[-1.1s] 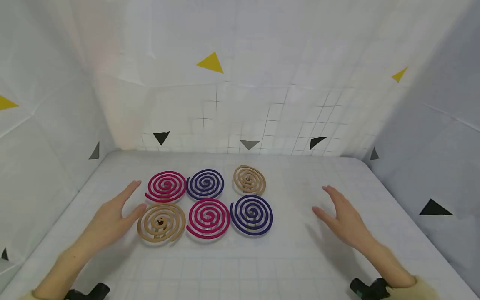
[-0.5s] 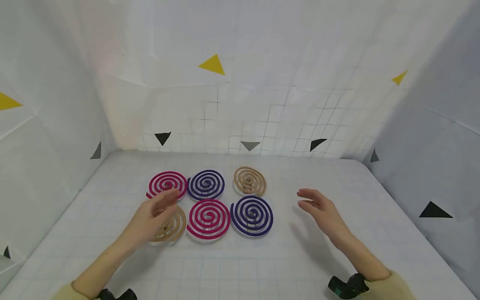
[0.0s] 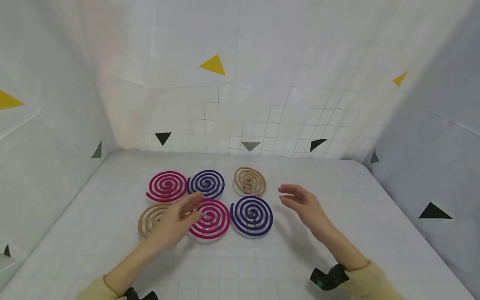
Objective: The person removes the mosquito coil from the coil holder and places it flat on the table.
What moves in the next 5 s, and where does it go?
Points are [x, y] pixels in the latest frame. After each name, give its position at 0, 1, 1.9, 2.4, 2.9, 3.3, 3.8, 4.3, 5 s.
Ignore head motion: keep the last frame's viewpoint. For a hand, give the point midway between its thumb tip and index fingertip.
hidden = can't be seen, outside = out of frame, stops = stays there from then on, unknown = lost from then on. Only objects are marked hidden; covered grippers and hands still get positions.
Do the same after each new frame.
purple mosquito coil: [252, 215] [252, 215] [253, 215] [253, 215] [253, 215] [253, 215] [254, 214] [263, 205] [276, 197]
left hand: [208, 204] [234, 211] [242, 220] [244, 223] [245, 223] [245, 223] [243, 220] [249, 209] [263, 202]
right hand: [286, 193] [276, 198] [273, 208] [273, 210] [273, 210] [273, 208] [274, 207] [285, 199] [297, 193]

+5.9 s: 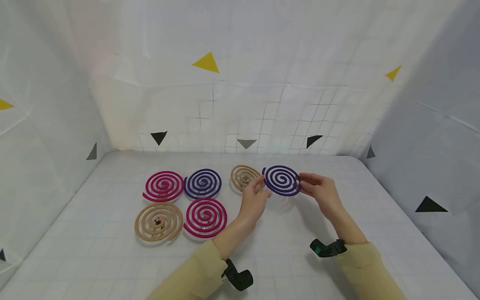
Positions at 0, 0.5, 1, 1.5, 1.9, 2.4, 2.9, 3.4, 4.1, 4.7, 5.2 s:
purple mosquito coil: [282, 180] [286, 171] [287, 161] [287, 165] [284, 172] stops
left hand: [272, 184] [276, 173] [277, 160] [281, 165] [279, 170] [279, 173] [280, 175] [280, 175] [280, 175] [282, 174] [248, 166]
right hand: [306, 178] [309, 169] [310, 161] [308, 166] [306, 173] [305, 175] [306, 174] [304, 173] [304, 174] [304, 168] [298, 156]

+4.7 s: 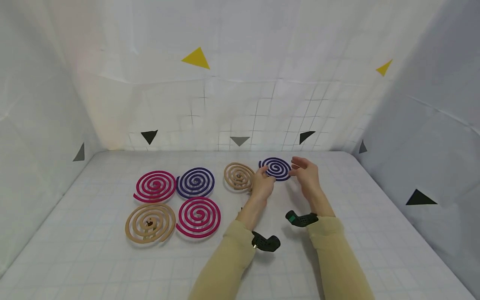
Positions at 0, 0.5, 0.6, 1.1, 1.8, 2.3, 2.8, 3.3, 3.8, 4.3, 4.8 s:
left hand: [275, 171] [241, 164] [235, 163] [218, 159] [222, 164] [229, 170] stops
right hand: [297, 165] [292, 152] [289, 152] [278, 153] [267, 163] [263, 172] stops

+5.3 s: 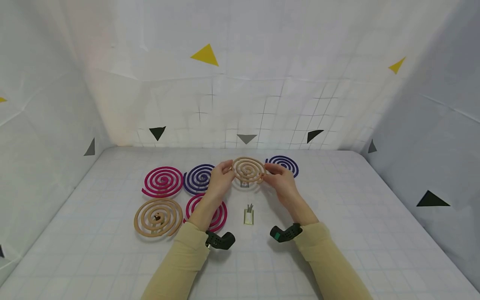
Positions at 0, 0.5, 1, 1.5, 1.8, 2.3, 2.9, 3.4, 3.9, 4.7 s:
tan mosquito coil: [248, 169] [251, 165] [262, 158] [284, 158] [291, 164] [291, 168] [292, 182] [294, 191] [296, 193] [293, 190]
left hand: [239, 166] [240, 162] [249, 155] [273, 153] [280, 161] [281, 167] [282, 180] [286, 188] stops
right hand: [269, 171] [274, 165] [286, 157] [308, 158] [316, 162] [316, 165] [316, 177] [318, 183] stops

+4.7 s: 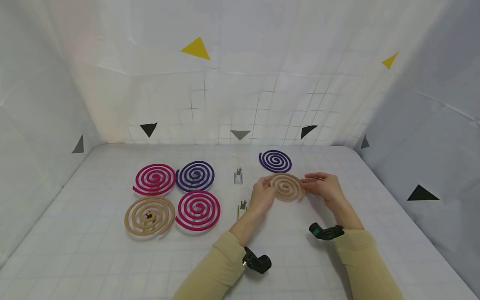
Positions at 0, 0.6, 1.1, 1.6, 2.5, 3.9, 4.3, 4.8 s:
left hand: [280, 183] [278, 184] [278, 184] [277, 180] [232, 180] [182, 182] [187, 189] [189, 195]
right hand: [310, 179] [307, 179] [307, 179] [307, 173] [262, 166] [226, 185] [222, 193] [221, 200]

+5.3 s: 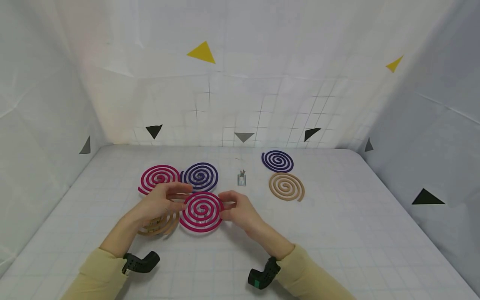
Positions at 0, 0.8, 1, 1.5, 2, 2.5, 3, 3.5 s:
pink mosquito coil: [202, 212] [202, 209] [203, 206] [207, 193] [210, 191] [237, 188] [280, 183] [278, 189]
left hand: [194, 198] [193, 199] [193, 196] [194, 187] [197, 186] [223, 185] [267, 180] [267, 186]
right hand: [223, 205] [225, 203] [227, 199] [232, 189] [235, 188] [262, 185] [304, 179] [302, 181]

